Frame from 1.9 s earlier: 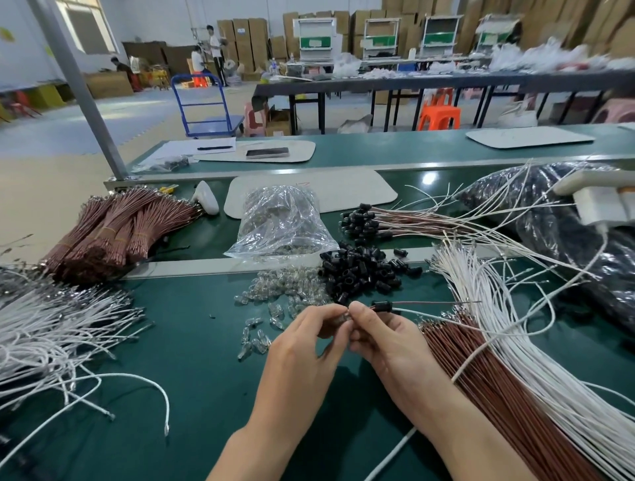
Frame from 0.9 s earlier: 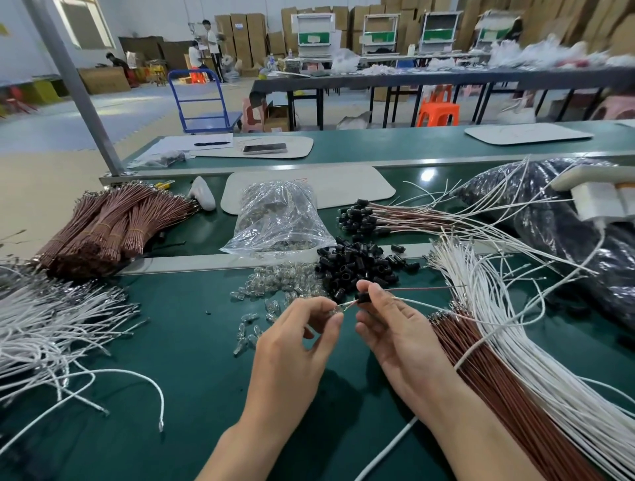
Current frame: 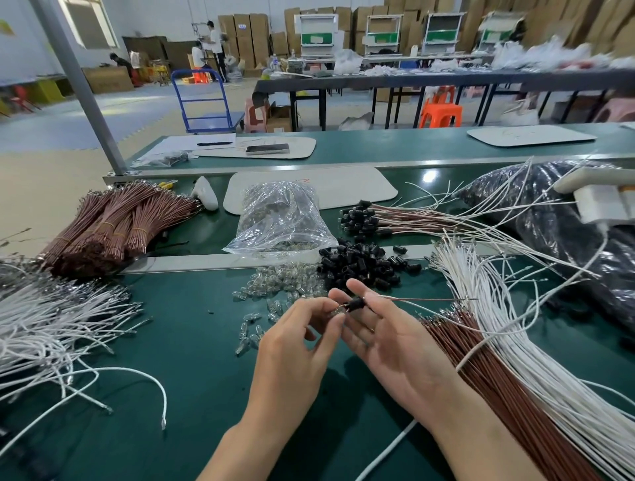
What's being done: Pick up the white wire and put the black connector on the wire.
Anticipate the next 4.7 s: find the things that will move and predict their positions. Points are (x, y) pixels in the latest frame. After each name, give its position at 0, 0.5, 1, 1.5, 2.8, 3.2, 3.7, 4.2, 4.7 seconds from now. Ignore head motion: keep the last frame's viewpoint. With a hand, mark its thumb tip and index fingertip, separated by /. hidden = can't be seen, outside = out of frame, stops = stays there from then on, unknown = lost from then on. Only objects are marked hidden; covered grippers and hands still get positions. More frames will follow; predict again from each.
black connector with brown and white wires: (358, 303) (351, 308) (343, 306) (335, 308) (362, 314) (367, 314) (362, 312) (363, 316) (358, 312)
left hand: (339, 318)/(338, 313) (339, 320)/(336, 312) (330, 313)/(332, 301) (340, 309)/(322, 327) (332, 306)/(319, 341) (328, 312)/(318, 341) (329, 307)/(320, 336) (327, 304)/(316, 341) (313, 295)/(321, 331)
right hand: (363, 297)/(343, 282) (354, 304)/(346, 289) (357, 299)/(342, 299) (351, 302)/(338, 295) (339, 304)/(323, 311) (340, 310)/(328, 324) (337, 305)/(324, 309) (334, 313)/(319, 323) (333, 308)/(322, 311)

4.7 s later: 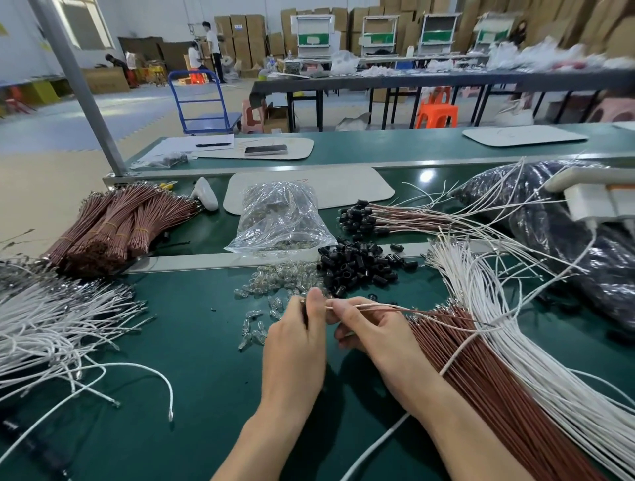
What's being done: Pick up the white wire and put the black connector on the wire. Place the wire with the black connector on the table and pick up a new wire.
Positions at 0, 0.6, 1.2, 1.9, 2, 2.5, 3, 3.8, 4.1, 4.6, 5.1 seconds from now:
black connector with brown and white wires: (357, 306) (345, 259) (404, 210) hidden hidden hidden hidden hidden hidden hidden hidden
brown wire: hidden (408, 365) (408, 365) (408, 365) hidden hidden hidden (403, 367) (373, 345) (312, 285) (311, 284)
black connector: hidden hidden hidden hidden hidden hidden hidden (387, 310) (387, 310) (392, 300) (389, 287)
left hand: (314, 290)/(321, 325) (298, 279)/(305, 265) (355, 199)/(351, 193) (272, 324)/(250, 298) (291, 319)/(273, 290) (301, 317)/(296, 293) (339, 330)/(336, 304) (366, 350)/(372, 348) (305, 310)/(315, 312) (244, 292)/(255, 288) (250, 289)/(260, 286)
right hand: (333, 302)/(322, 306) (434, 238)/(423, 226) (452, 218)/(447, 213) (394, 282)/(397, 257) (377, 301)/(382, 277) (365, 321)/(371, 316) (365, 318)/(369, 319) (408, 307)/(407, 288) (394, 299)/(390, 282) (393, 300)/(393, 292) (391, 290)/(389, 277)

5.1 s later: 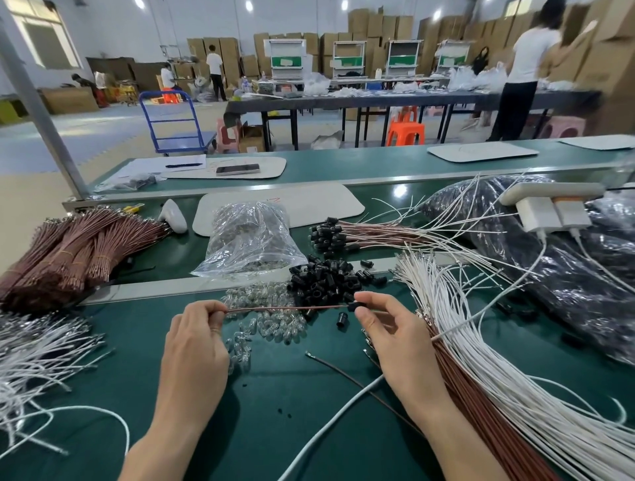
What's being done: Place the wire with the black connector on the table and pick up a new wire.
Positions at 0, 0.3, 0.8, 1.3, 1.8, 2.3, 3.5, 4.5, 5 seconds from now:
brown wire: (278, 308) (282, 307) (280, 308) (282, 313) (303, 329) (310, 334) (305, 339) (386, 283) (431, 273)
black connector: (355, 306) (360, 298) (359, 302) (368, 297) (362, 301) (332, 322) (318, 332) (341, 314) (395, 297)
left hand: (215, 316)/(226, 313) (221, 319)/(232, 319) (226, 322)/(238, 327) (226, 321)/(236, 321) (276, 328)/(281, 338) (308, 338)/(311, 333) (310, 343)/(310, 339) (306, 341)/(303, 340) (310, 341)/(311, 342)
right hand: (358, 310)/(355, 297) (362, 307)/(373, 274) (355, 314)/(370, 277) (369, 306)/(362, 286) (371, 305)/(359, 292) (340, 316)/(329, 302) (323, 333)/(310, 312) (347, 313)/(334, 295) (400, 297)/(390, 279)

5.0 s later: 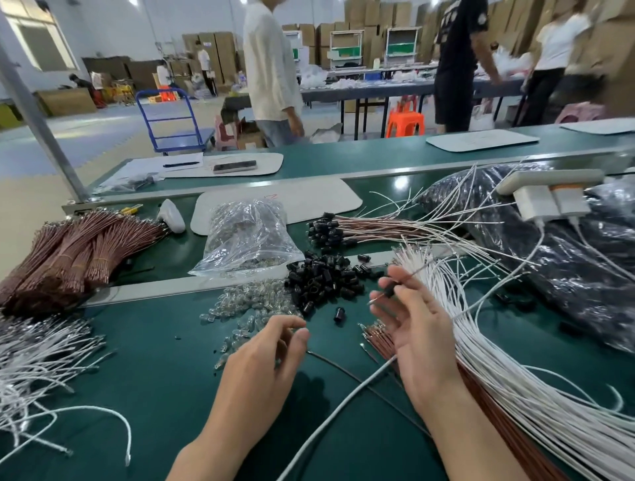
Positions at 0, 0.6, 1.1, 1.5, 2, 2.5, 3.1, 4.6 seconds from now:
brown wire: (427, 265) (570, 287) (561, 282) (512, 271) hidden hidden (418, 271) (410, 274)
black connector: (390, 290) (492, 292) (480, 293) (466, 287) (422, 295) (380, 302) (380, 299) (369, 290)
white wire: hidden hidden (433, 310) (398, 320) (342, 311) (301, 269) (223, 340) (239, 367)
left hand: (306, 336)/(307, 337) (439, 287)/(413, 304) (424, 262)/(423, 280) (391, 231)/(390, 247) (301, 207)/(314, 223) (212, 215)/(227, 218) (288, 306)/(284, 292) (316, 332)/(317, 331)
right hand: (395, 290)/(385, 272) (499, 294)/(501, 275) (496, 291)/(495, 272) (466, 286)/(463, 265) (428, 284)/(421, 267) (378, 296)/(366, 283) (383, 299)/(373, 279) (371, 296)/(365, 273)

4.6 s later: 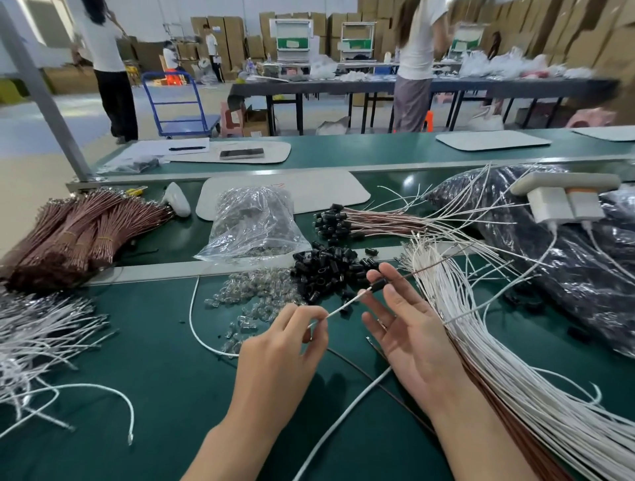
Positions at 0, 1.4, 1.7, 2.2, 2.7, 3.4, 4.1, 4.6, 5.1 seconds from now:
brown wire: (422, 270) (415, 274) (406, 274) (410, 272) (404, 273) (396, 280) (393, 282) (395, 279) (403, 286)
black connector: (378, 285) (366, 287) (353, 296) (357, 292) (349, 296) (334, 306) (334, 306) (334, 306) (351, 302)
white wire: (243, 355) (295, 309) (311, 314) (326, 304) (370, 285) (410, 275) (417, 288) (420, 279) (423, 287)
left hand: (323, 324)/(324, 323) (300, 316)/(298, 316) (311, 319)/(305, 312) (307, 316)/(304, 311) (306, 314)/(305, 310) (312, 315)/(319, 308) (315, 311)/(321, 315) (319, 314)/(325, 322) (318, 313)/(326, 321)
right hand: (381, 290)/(375, 267) (373, 293)/(362, 271) (360, 299)/(347, 277) (363, 297)/(352, 275) (356, 300)/(343, 278) (344, 306)/(329, 285) (344, 309)/(327, 286) (344, 308)/(330, 285) (333, 311)/(329, 287)

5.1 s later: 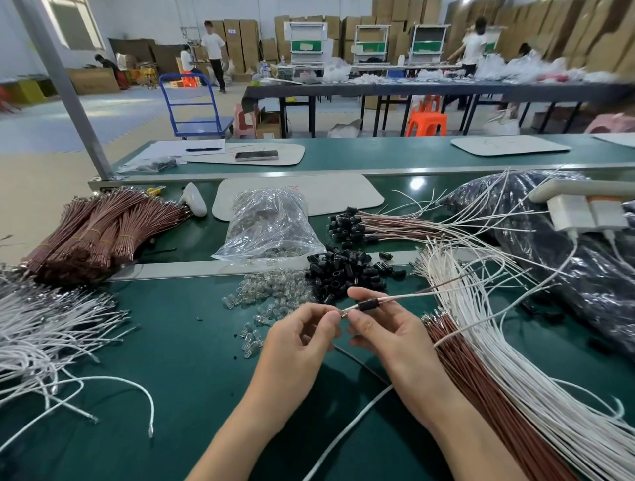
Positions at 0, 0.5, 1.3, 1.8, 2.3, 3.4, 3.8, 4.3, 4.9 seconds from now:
brown wire: (422, 291) (444, 283) (431, 287) (430, 290) (391, 288) (404, 310) (406, 316) (409, 310) (421, 311)
black connector: (368, 304) (372, 303) (369, 304) (360, 307) (346, 298) (342, 317) (343, 318) (359, 311) (373, 309)
white wire: (442, 292) (444, 281) (440, 284) (439, 288) (439, 282) (459, 282) (441, 311) (434, 312) (440, 313)
left hand: (335, 315)/(343, 323) (339, 317)/(349, 318) (338, 321)/(345, 323) (332, 321)/(340, 323) (317, 311)/(325, 313) (313, 322)/(318, 330) (315, 323)/(321, 331) (327, 321)/(335, 324) (340, 319)/(348, 317)
right hand: (350, 313)/(347, 289) (353, 312)/(352, 284) (350, 317)/(350, 287) (366, 302)/(362, 276) (425, 287)/(431, 240) (467, 275)/(507, 236) (462, 286)/(511, 255) (344, 313)/(335, 324) (351, 309)/(339, 309)

